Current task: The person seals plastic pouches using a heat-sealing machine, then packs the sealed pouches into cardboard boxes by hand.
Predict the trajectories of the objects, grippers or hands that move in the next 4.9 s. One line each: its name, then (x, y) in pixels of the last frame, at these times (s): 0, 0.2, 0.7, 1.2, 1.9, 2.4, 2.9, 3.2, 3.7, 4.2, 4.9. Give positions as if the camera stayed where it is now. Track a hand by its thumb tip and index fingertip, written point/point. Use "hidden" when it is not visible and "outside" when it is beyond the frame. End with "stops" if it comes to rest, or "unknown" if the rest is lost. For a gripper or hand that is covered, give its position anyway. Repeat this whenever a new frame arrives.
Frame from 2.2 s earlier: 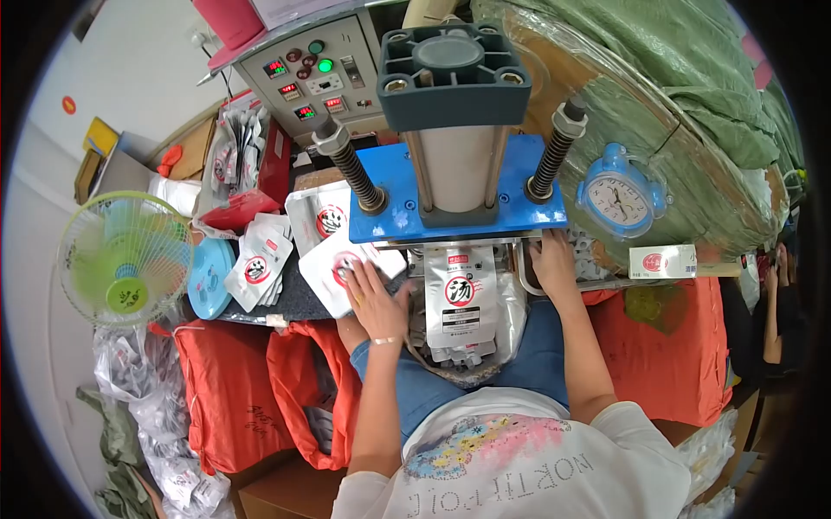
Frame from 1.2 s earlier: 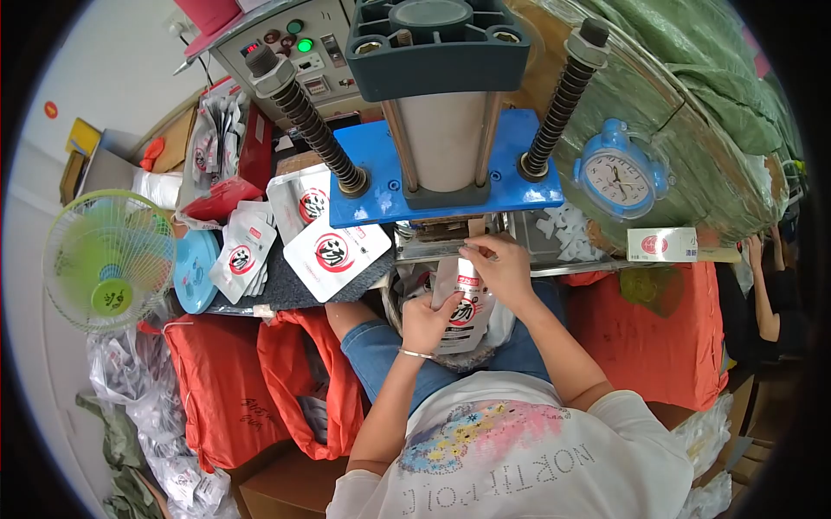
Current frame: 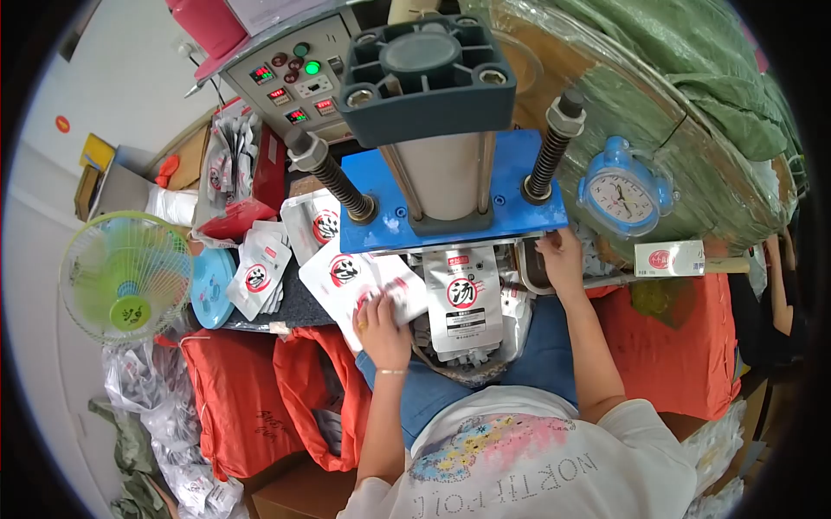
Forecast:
white printed pouch: (382, 300) (416, 314) (458, 310) (462, 298) hidden hidden hidden hidden hidden hidden hidden
white printed pouch: (340, 270) (340, 270) (340, 270) (371, 288) (457, 310) (463, 322) (459, 293) (460, 295) (461, 296) hidden hidden
white printed pouch: hidden hidden hidden hidden (349, 281) (349, 281) (349, 281) (349, 281) (388, 298) (457, 322) (463, 293)
small white plastic spout: hidden (505, 265) (456, 250) hidden hidden hidden hidden hidden hidden hidden hidden
small white plastic spout: hidden hidden hidden hidden (507, 262) (471, 271) (452, 245) hidden hidden hidden hidden
small white plastic spout: hidden hidden hidden hidden hidden hidden hidden hidden (513, 265) (472, 280) hidden
left hand: (400, 313)/(382, 294) (405, 324)/(397, 327) (449, 296)/(448, 296) (405, 306)/(381, 287) (450, 317)/(442, 319) (460, 312)/(459, 318) (448, 277)/(448, 280) (451, 282)/(438, 280) (384, 317)/(377, 323) (449, 318)/(446, 320) (451, 278)/(445, 285)
right hand: (539, 236)/(540, 225) (511, 270)/(505, 253) (500, 254)/(498, 242) (541, 234)/(545, 217) (509, 265)/(504, 258) (473, 274)/(471, 256) (513, 244)/(513, 238) (536, 232)/(532, 223) (516, 264)/(509, 256) (478, 276)/(472, 279) (540, 235)/(541, 228)

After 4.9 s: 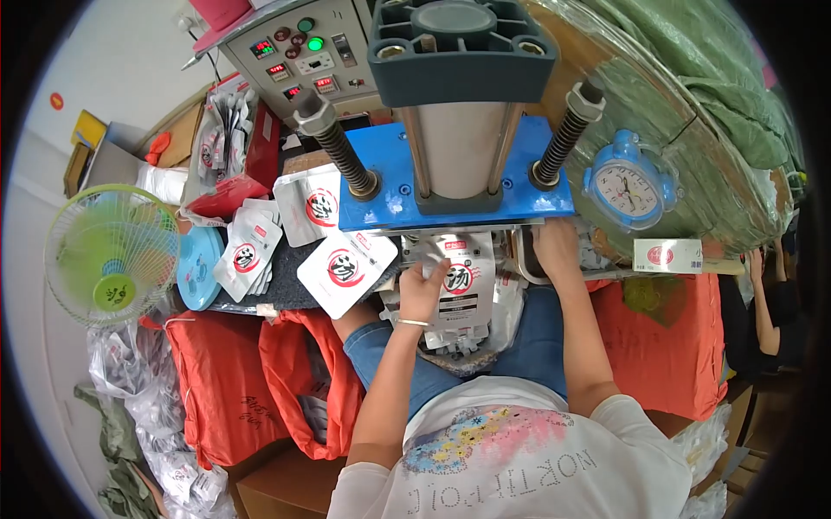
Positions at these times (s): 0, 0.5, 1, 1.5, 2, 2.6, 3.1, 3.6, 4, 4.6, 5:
white printed pouch: (345, 269) (344, 276) (429, 297) (459, 321) (459, 304) (456, 276) (456, 276) hidden hidden hidden hidden
white printed pouch: hidden hidden (343, 276) (343, 276) (343, 276) (345, 281) (355, 277) (453, 299) (455, 303) (463, 315) (461, 302)
small white plastic spout: hidden hidden (485, 269) (476, 262) (461, 250) hidden hidden hidden hidden hidden hidden
small white plastic spout: hidden hidden hidden hidden hidden hidden (548, 226) (462, 255) (470, 265) (463, 260) (464, 240)
left hand: (448, 263)/(440, 270) (366, 289)/(367, 273) (425, 309)/(408, 313) (455, 297)/(448, 298) (451, 277)/(447, 279) (363, 302)/(358, 281) (371, 297)/(373, 280) (460, 307)/(455, 309) (464, 301)/(455, 311) (453, 285)/(453, 291) (449, 280)/(447, 279)
right hand: (538, 224)/(540, 218) (541, 223)/(542, 206) (499, 266)/(485, 261) (480, 252)/(474, 251) (479, 256)/(481, 242) (532, 224)/(533, 213) (541, 221)/(542, 217) (468, 265)/(459, 254) (470, 262)/(466, 254) (465, 262)/(465, 252) (475, 259)/(481, 233)

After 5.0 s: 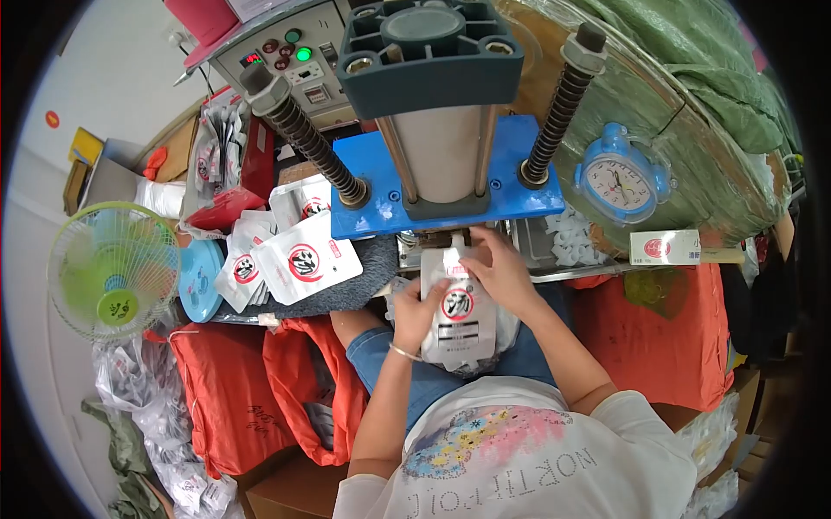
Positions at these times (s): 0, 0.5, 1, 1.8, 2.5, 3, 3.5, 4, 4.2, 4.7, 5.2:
white printed pouch: (458, 304) (455, 285) (455, 285) hidden hidden hidden hidden hidden hidden hidden hidden
white printed pouch: (305, 261) (310, 260) (424, 307) (457, 304) (454, 283) hidden hidden hidden hidden hidden hidden
white printed pouch: hidden hidden (308, 258) (308, 258) (351, 295) (446, 307) (444, 279) (444, 279) hidden hidden hidden
white printed pouch: hidden hidden hidden hidden (311, 260) (311, 260) (312, 260) (457, 298) (451, 293) (467, 278) (481, 268)
small white plastic spout: hidden hidden (500, 259) (458, 250) hidden hidden hidden hidden hidden hidden hidden
small white plastic spout: hidden hidden hidden hidden (530, 238) (448, 250) hidden hidden hidden hidden hidden
small white plastic spout: hidden hidden hidden hidden hidden hidden hidden (478, 246) (446, 246) hidden hidden
clear plastic bag of pouches: (465, 366) (465, 366) (465, 366) (465, 366) (465, 366) (465, 366) (465, 366) (465, 366) (465, 366) (465, 366) (436, 327)
left hand: (446, 282)/(444, 282) (370, 261)/(326, 247) (422, 317)/(404, 317) (453, 284)/(448, 289) (374, 301)/(370, 298) (447, 294)/(441, 302) (377, 263)/(330, 252) (445, 314)/(431, 320) (451, 301)/(442, 312) (444, 263)/(433, 282) (386, 298)/(375, 293)
right hand: (470, 260)/(475, 234) (534, 230)/(534, 219) (503, 260)/(505, 243) (473, 255)/(474, 240) (531, 235)/(536, 226) (454, 261)/(454, 252) (531, 249)/(529, 235) (494, 251)/(488, 237) (462, 258)/(462, 250) (505, 257)/(504, 252) (438, 332)/(440, 319)

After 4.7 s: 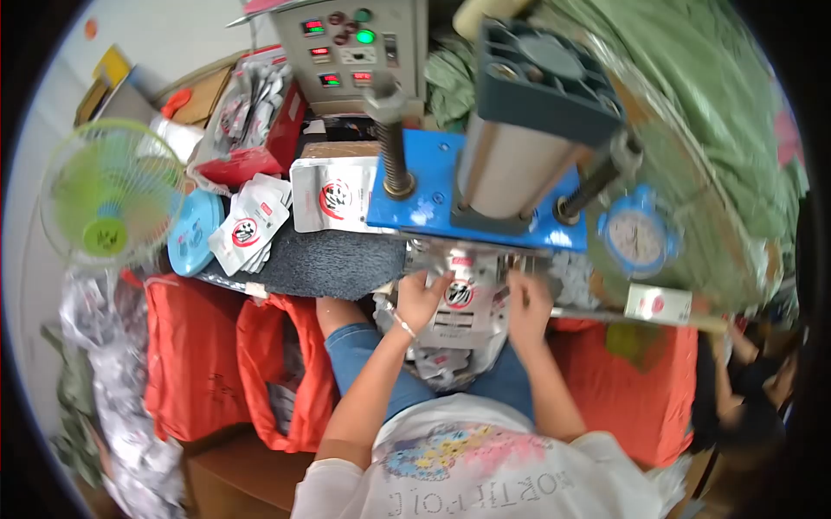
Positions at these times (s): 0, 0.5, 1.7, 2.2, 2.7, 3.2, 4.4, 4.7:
clear plastic bag of pouches: (448, 359) (420, 335) (436, 346) (417, 338) (415, 336) (412, 330) hidden hidden
left hand: (450, 275)/(435, 290) (376, 296)/(366, 288) (386, 309)/(376, 310) (393, 312)/(383, 308) (398, 293)/(396, 290) (442, 352)/(442, 355) (441, 333)/(441, 333) (431, 327)/(431, 326)
right hand: (513, 282)/(513, 277) (419, 341)/(423, 329) (496, 279)/(501, 276) (421, 302)/(427, 287) (419, 340)/(422, 327) (439, 258)/(443, 249) (416, 195)/(420, 187) (421, 199)/(425, 190)

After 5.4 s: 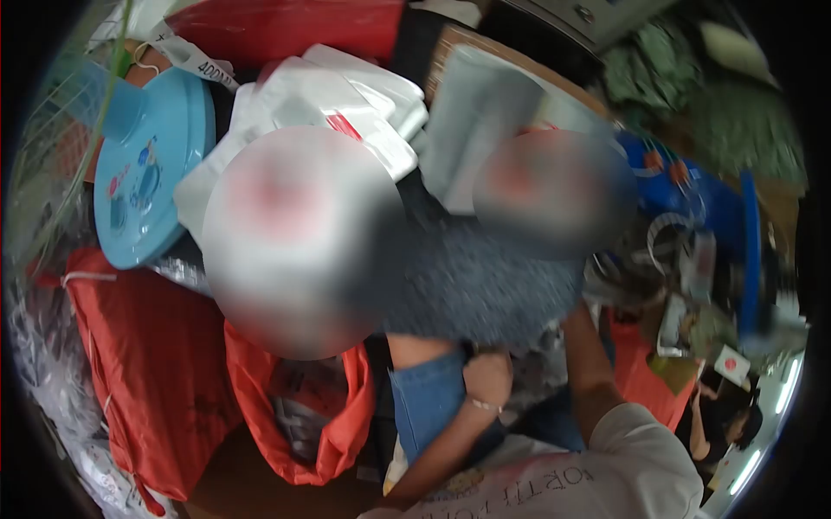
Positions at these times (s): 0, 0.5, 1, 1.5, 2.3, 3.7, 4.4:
clear plastic bag of pouches: (539, 363) (511, 335) (516, 350) hidden hidden hidden hidden
left hand: (502, 352)/(499, 357) (522, 386)/(523, 383) (521, 399)/(518, 400) (504, 374)/(499, 376) (503, 342)/(498, 341) (495, 323)/(491, 320) (501, 356)/(496, 353)
right hand: (550, 236)/(557, 221) (499, 307)/(500, 302) (517, 261)/(524, 251) (451, 183)/(457, 170) (487, 204)/(490, 190) (509, 237)/(509, 223) (532, 268)/(531, 251)

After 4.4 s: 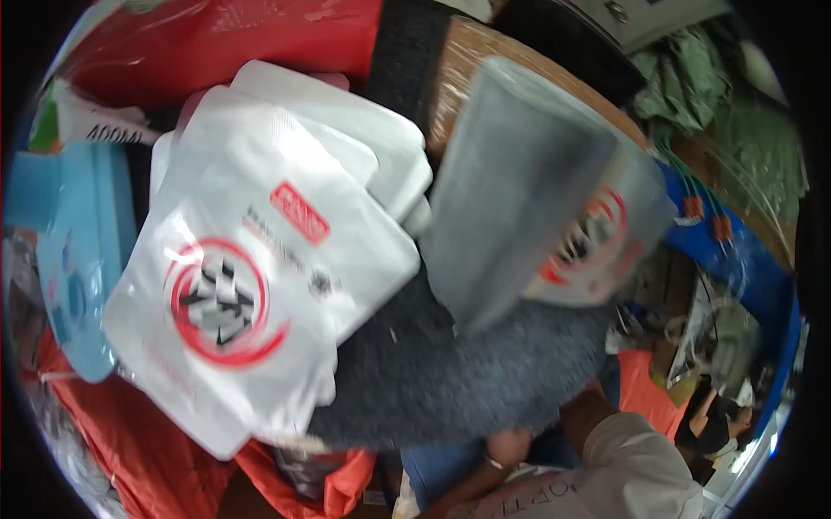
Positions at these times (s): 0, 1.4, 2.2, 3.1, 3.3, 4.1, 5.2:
clear plastic bag of pouches: hidden (537, 387) (584, 406) (555, 386) (553, 387) (542, 391) (549, 391)
left hand: (506, 397)/(501, 393) (523, 437)/(519, 437) (550, 429)/(550, 427) (536, 370)/(531, 354) (532, 372)/(523, 365) (539, 355)/(534, 354) (536, 366)/(532, 365)
right hand: (534, 290)/(532, 270) (558, 373)/(556, 366) (603, 408)/(602, 403) (553, 385)/(540, 378) (558, 378)/(550, 378) (559, 378)/(558, 374) (570, 383)/(561, 381)

